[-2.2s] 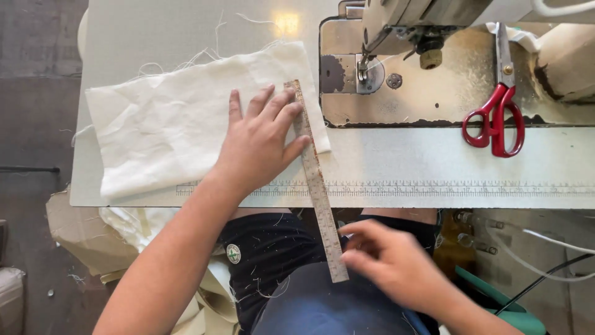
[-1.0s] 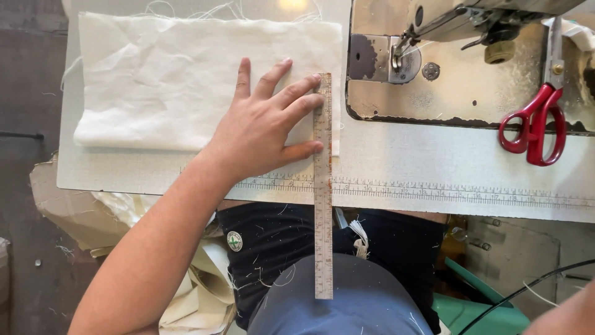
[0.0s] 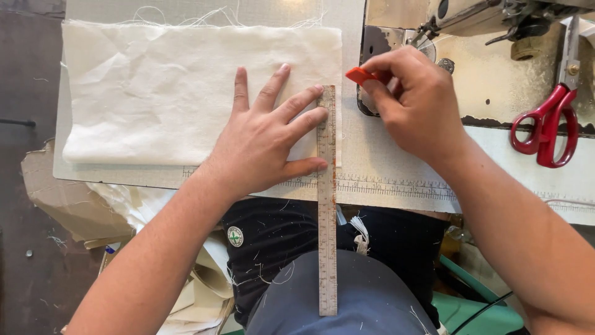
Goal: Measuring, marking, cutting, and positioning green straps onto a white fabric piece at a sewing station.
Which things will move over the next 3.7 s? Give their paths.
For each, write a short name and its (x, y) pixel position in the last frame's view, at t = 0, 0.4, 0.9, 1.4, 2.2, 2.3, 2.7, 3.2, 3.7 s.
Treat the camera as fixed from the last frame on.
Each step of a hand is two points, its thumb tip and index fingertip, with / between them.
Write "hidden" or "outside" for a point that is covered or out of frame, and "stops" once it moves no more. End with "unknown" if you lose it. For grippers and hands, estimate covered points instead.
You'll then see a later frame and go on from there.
white fabric piece: (203, 95) (197, 93) (197, 91) (197, 92) (196, 114) (195, 114) (199, 113) (202, 113) (198, 122)
orange tailor's chalk: (361, 76) (341, 75) (322, 77) (326, 36) (343, 55) (345, 56) (343, 172) (336, 172) (334, 172)
left hand: (329, 169)/(324, 115) (329, 170)/(324, 112) (329, 164)/(322, 111) (328, 142)/(315, 64) (323, 133)/(312, 113) (324, 123)/(323, 99) (328, 131)/(310, 92) (303, 53)/(295, 62) (315, 120)/(312, 125)
right hand: (366, 82)/(364, 75) (349, 73)/(341, 70) (328, 73)/(320, 72) (335, 39)/(331, 36) (349, 57)/(349, 57) (352, 60)/(353, 59) (355, 165)/(349, 165) (346, 169)/(337, 165) (343, 169)/(337, 167)

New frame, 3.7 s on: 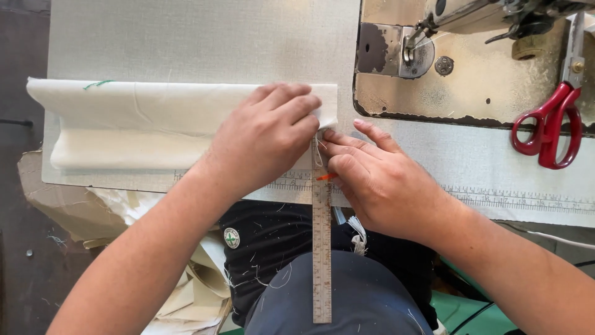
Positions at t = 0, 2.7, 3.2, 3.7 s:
white fabric piece: (186, 126) (166, 125) (230, 125) (300, 136)
metal ruler: (322, 207) outside hidden hidden
orange tailor's chalk: (326, 177) outside outside hidden
left hand: (308, 121)/(305, 126) (209, 239)/(208, 213) outside (369, 194)/(353, 122)
right hand: (337, 173)/(331, 170) outside/(592, 244) unknown

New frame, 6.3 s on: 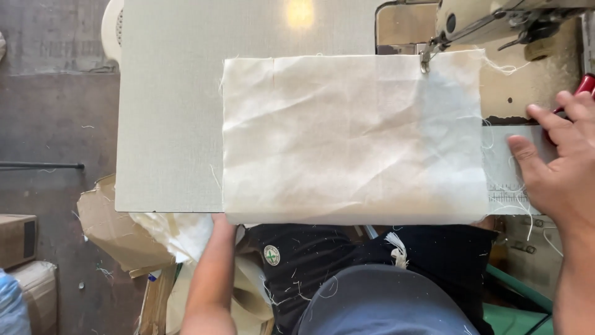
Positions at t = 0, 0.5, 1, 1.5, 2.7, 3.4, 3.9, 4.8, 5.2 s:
wide green fabric strip: hidden (246, 286) (311, 284) (254, 305) hidden hidden hidden hidden hidden
narrow green strap: hidden hidden hidden hidden hidden (198, 309) (368, 276) outside (419, 237)
left hand: (239, 173)/(233, 181) (255, 333)/outside (259, 314)/(254, 301) (221, 284)/(228, 273) (224, 190)/(219, 194) outside (257, 304)/(253, 310) outside (365, 198)/(344, 206)
right hand: (515, 135)/(534, 109) (452, 313)/(421, 291) (393, 269)/(410, 276) (271, 322)/(259, 319) (311, 285)/(304, 270) outside/(228, 327) unknown

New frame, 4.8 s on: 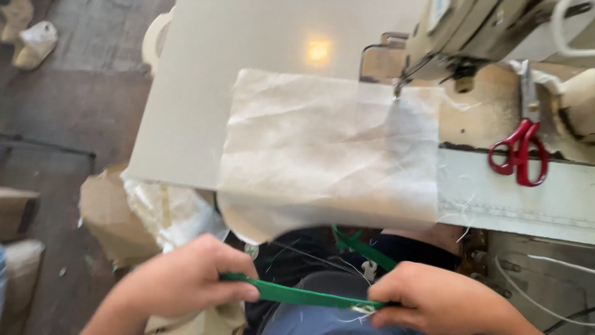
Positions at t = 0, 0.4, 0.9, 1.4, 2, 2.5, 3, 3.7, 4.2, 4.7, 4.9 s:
white fabric piece: (330, 154) (330, 154) (330, 154) (330, 154) (313, 151) (311, 152) (313, 151) (314, 147) (310, 149) stops
narrow green strap: (311, 297) (373, 208) (381, 166) (383, 161) (381, 148) (383, 148) (385, 149) (386, 146) (383, 151) stops
left hand: (268, 299)/(256, 299) (333, 169)/(317, 175) (371, 134)/(370, 145) (385, 105)/(385, 104) (383, 99)/(381, 99) (387, 99)/(382, 103) (384, 107)/(388, 107) (385, 128)/(388, 104) (387, 146)/(387, 108) (387, 147)/(393, 97) (385, 147)/(387, 109)
right hand: (356, 328)/(370, 301) (393, 219)/(389, 222) (394, 186)/(391, 191) (384, 194)/(380, 171) (390, 161)/(383, 149) (389, 162)/(384, 150) (387, 168)/(384, 149) (400, 147)/(401, 116) (440, 102)/(436, 111) (428, 87)/(430, 87) (438, 101)/(449, 90)

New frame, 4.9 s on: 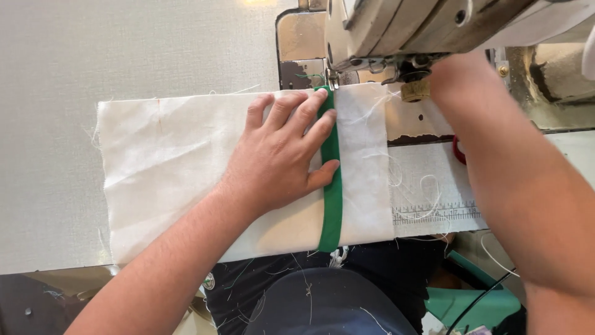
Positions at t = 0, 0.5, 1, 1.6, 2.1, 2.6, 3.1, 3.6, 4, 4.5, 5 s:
red-handled scissors: (502, 74) (502, 74) (502, 74) (502, 74) (502, 74) (502, 74) (502, 74) (502, 74) (502, 74) (510, 101) (457, 332)
narrow green strap: (332, 173) (331, 171) (331, 171) (334, 170) (333, 166) (332, 162) (330, 163) (335, 159) (332, 165) (338, 183) (340, 179)
left hand: (335, 165)/(329, 115) (330, 149)/(321, 119) (327, 150)/(322, 125) (338, 155)/(328, 108) (341, 174)/(330, 114) (339, 169)/(329, 112) (343, 166)/(330, 106) (347, 168)/(333, 103) (322, 271)/(295, 260) (338, 276)/(331, 286) (337, 272)/(334, 281)
right hand: (395, 78)/(406, 61) (352, 157)/(356, 110) (355, 154)/(358, 109) (357, 152)/(360, 106) (486, 126)/(497, 99) outside (409, 124)/(429, 64) (423, 211)/(430, 159) (506, 157)/(532, 128) (496, 150)/(514, 148) outside

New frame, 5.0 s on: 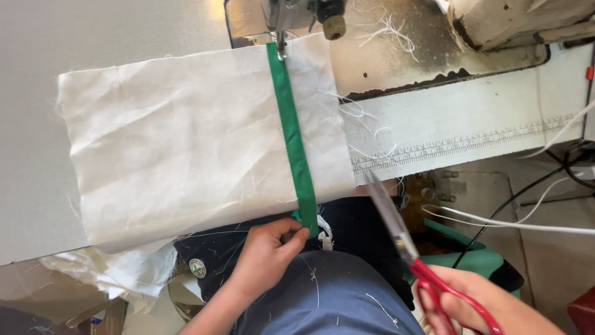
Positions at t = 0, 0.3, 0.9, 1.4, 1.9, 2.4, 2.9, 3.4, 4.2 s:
white fabric piece: (206, 144) (206, 144) (206, 144) (206, 144) (207, 142) (207, 141) (203, 133) (198, 123) (200, 117)
red-handled scissors: (418, 265) (370, 213) (390, 199) (420, 134) (423, 70) stops
narrow green strap: (295, 144) (292, 145) (292, 144) (292, 148) (290, 139) (288, 131) (282, 115) (280, 103) (278, 111)
left hand: (305, 233)/(304, 243) (305, 236)/(305, 246) (304, 234)/(303, 244) (305, 236)/(304, 244) (315, 253)/(287, 260) (293, 147)/(275, 95) (284, 111)/(265, 60) (296, 172)/(275, 108) (268, 201)/(279, 188)
right hand: (415, 280)/(415, 304) (379, 236)/(367, 253) (400, 213)/(385, 234) (391, 166)/(422, 184) (307, 192)/(297, 154) (304, 189)/(295, 151) (294, 154)/(285, 114) (312, 155)/(307, 126) (299, 201)/(295, 189)

